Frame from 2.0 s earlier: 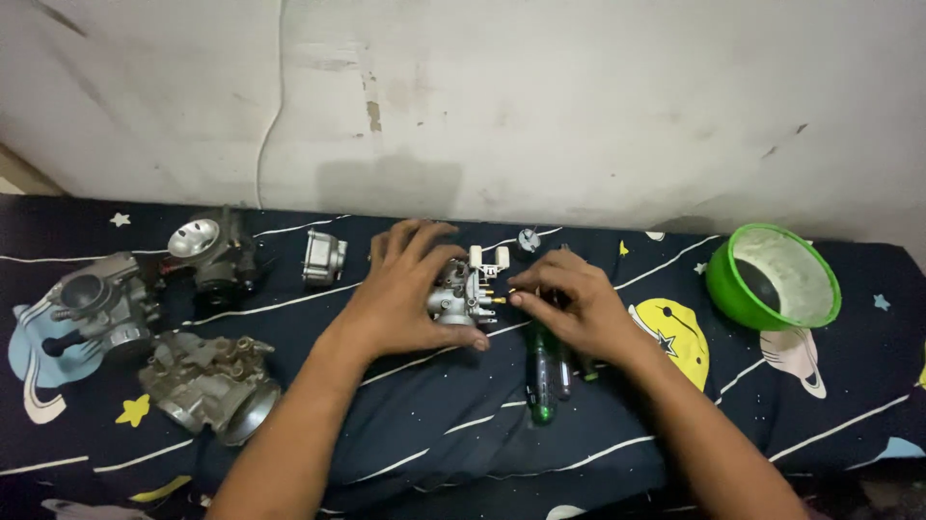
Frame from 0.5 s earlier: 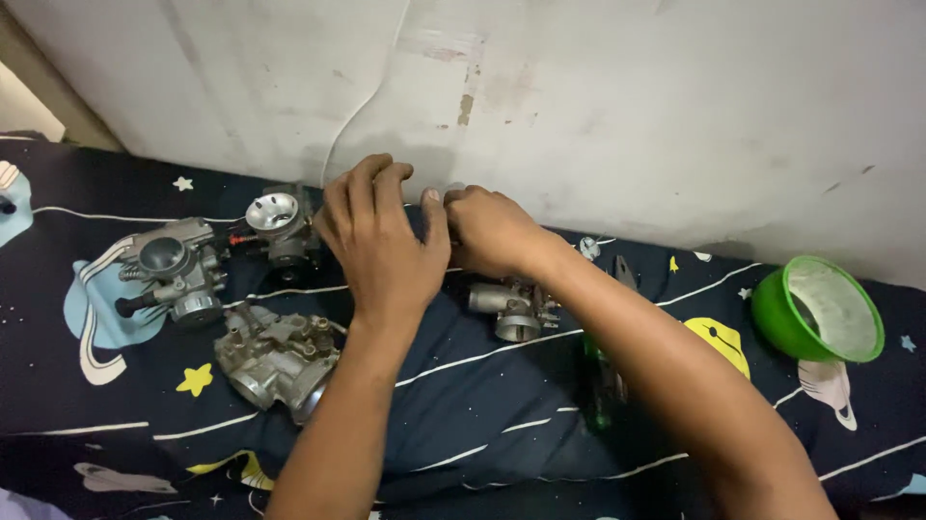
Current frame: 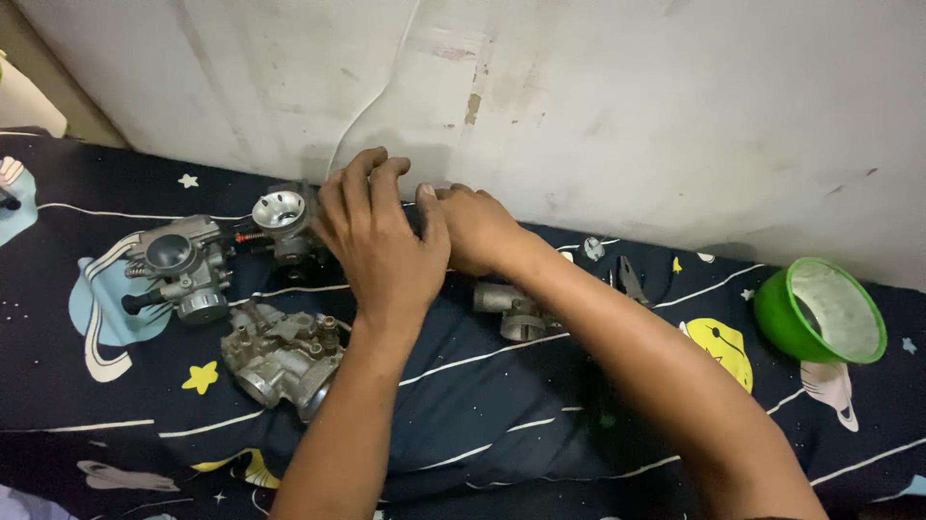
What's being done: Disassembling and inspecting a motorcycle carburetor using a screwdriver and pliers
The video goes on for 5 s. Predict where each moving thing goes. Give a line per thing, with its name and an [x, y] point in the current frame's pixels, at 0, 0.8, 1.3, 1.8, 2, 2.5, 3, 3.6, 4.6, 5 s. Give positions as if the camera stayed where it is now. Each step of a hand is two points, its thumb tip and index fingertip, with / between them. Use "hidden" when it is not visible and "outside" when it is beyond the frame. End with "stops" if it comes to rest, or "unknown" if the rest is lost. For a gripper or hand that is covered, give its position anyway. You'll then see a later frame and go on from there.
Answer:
left hand: [420, 193]/[404, 171] [424, 199]/[407, 173] [478, 221]/[465, 192] [561, 329]/[539, 246] [563, 348]/[550, 251] [571, 356]/[555, 263] [570, 359]/[555, 263] [570, 358]/[556, 264] [561, 356]/[548, 265] [562, 361]/[551, 267]
right hand: [431, 248]/[430, 222] [438, 253]/[433, 227] [509, 240]/[515, 235] [590, 292]/[587, 291] [602, 296]/[600, 299] [637, 296]/[640, 291] [643, 326]/[642, 315] [647, 391]/[635, 313] [628, 361]/[635, 320] [636, 385]/[635, 353]

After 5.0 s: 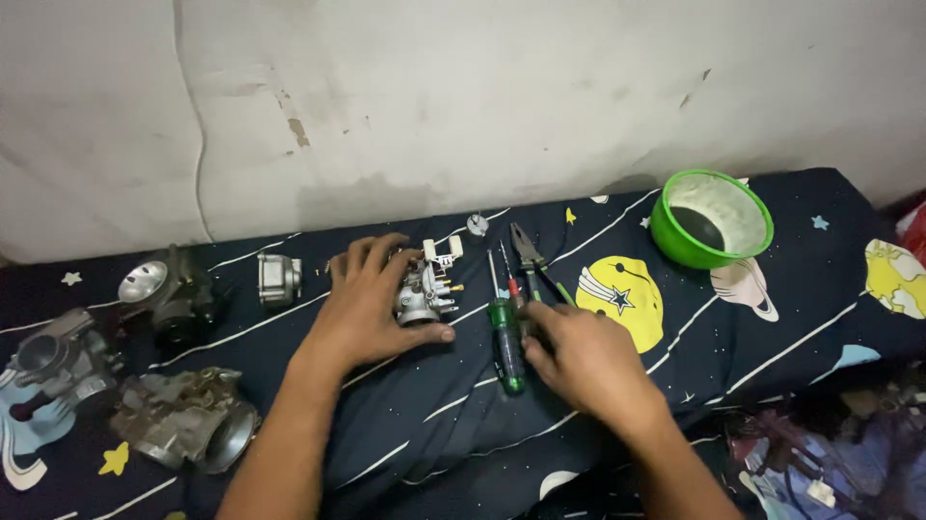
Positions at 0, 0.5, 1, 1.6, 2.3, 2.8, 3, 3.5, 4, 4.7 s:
red-collared screwdriver with clear handle: [517, 300] [514, 303] [552, 280] [527, 237] [522, 260] stops
right hand: [527, 345]/[527, 314] [527, 354]/[520, 316] [608, 302]/[573, 292] [572, 239]/[559, 217] [544, 246]/[539, 253] [547, 246]/[542, 254] [548, 245]/[540, 255] [544, 245]/[541, 255] [531, 269]/[541, 270] [530, 266]/[544, 271]

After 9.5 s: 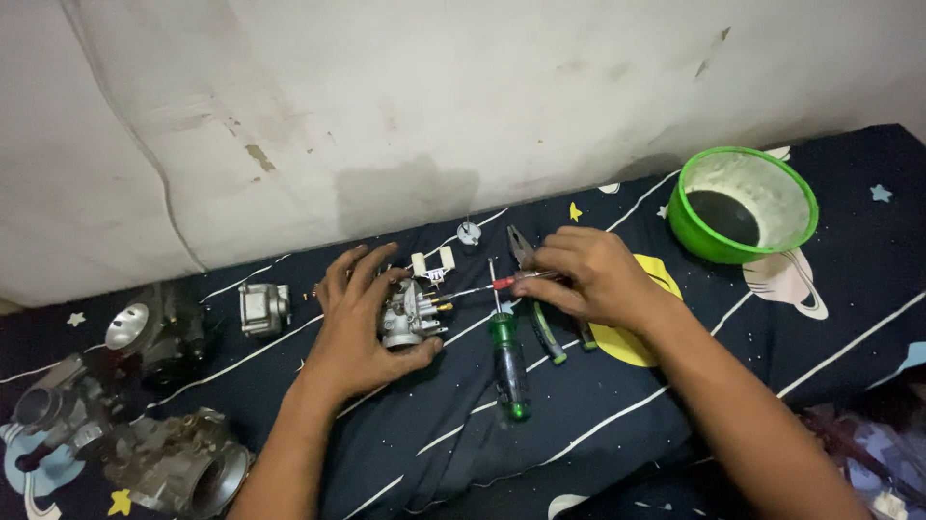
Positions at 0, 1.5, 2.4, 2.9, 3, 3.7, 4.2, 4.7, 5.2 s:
right hand: [511, 287]/[536, 277] [521, 296]/[528, 273] [519, 285]/[528, 276] [525, 294]/[526, 266] [522, 296]/[527, 266] [530, 289]/[530, 259] [525, 289]/[526, 266] [523, 280]/[526, 262] [524, 288]/[527, 265]

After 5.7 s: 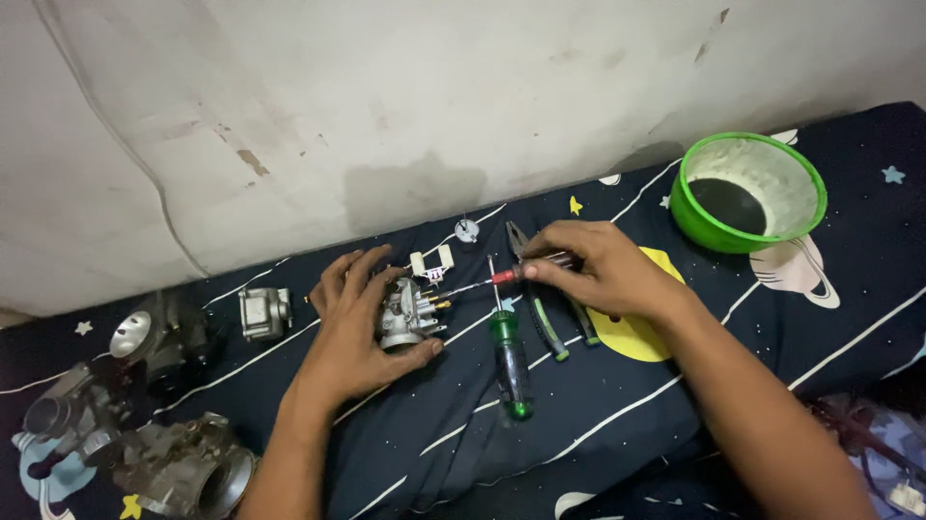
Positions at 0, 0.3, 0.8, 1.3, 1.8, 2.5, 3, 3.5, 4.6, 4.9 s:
right hand: [524, 270]/[525, 261] [523, 282]/[525, 258] [526, 289]/[526, 269] [524, 273]/[520, 261] [521, 284]/[518, 263] [522, 281]/[519, 261] [525, 289]/[521, 264] [524, 270]/[516, 259] [519, 275]/[515, 262] [525, 286]/[518, 258]

